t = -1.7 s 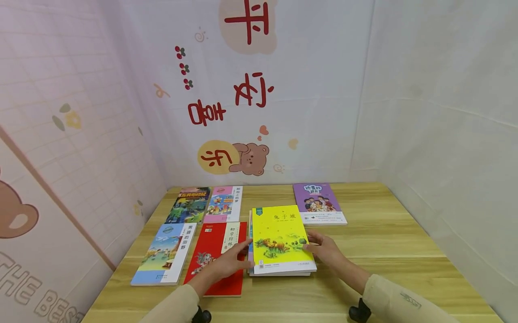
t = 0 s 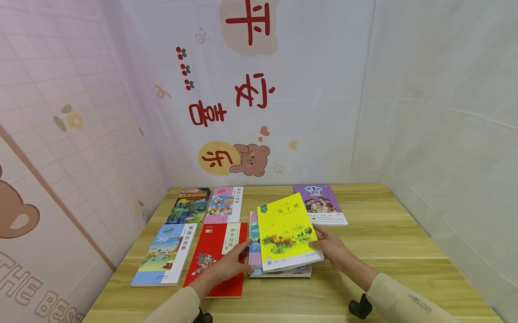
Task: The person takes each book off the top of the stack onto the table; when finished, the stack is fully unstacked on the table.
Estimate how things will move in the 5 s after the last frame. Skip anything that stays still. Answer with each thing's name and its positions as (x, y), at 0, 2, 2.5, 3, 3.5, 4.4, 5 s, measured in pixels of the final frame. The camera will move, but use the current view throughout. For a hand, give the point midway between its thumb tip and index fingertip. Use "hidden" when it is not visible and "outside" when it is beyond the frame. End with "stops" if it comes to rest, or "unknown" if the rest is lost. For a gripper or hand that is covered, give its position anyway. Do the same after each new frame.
yellow book: (287, 231) hidden (363, 204) (369, 200) (364, 202) stops

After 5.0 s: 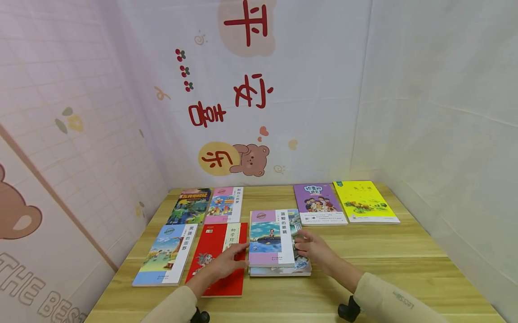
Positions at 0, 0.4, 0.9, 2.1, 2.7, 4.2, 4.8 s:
pink book with whale picture: (271, 238) (272, 237) (273, 236) (290, 234) (318, 234) (336, 254) (336, 253)
right hand: (297, 241) (295, 242) (296, 235) (309, 238) (340, 240) (339, 243) (311, 242)

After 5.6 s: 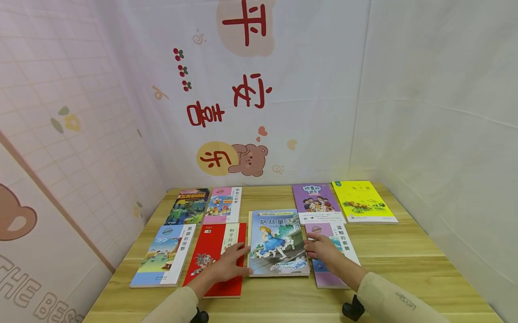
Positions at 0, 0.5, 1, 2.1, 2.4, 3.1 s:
blue fairy tale book with girl on cover: (278, 242) (280, 242) (281, 240) (280, 238) (280, 239) (288, 239)

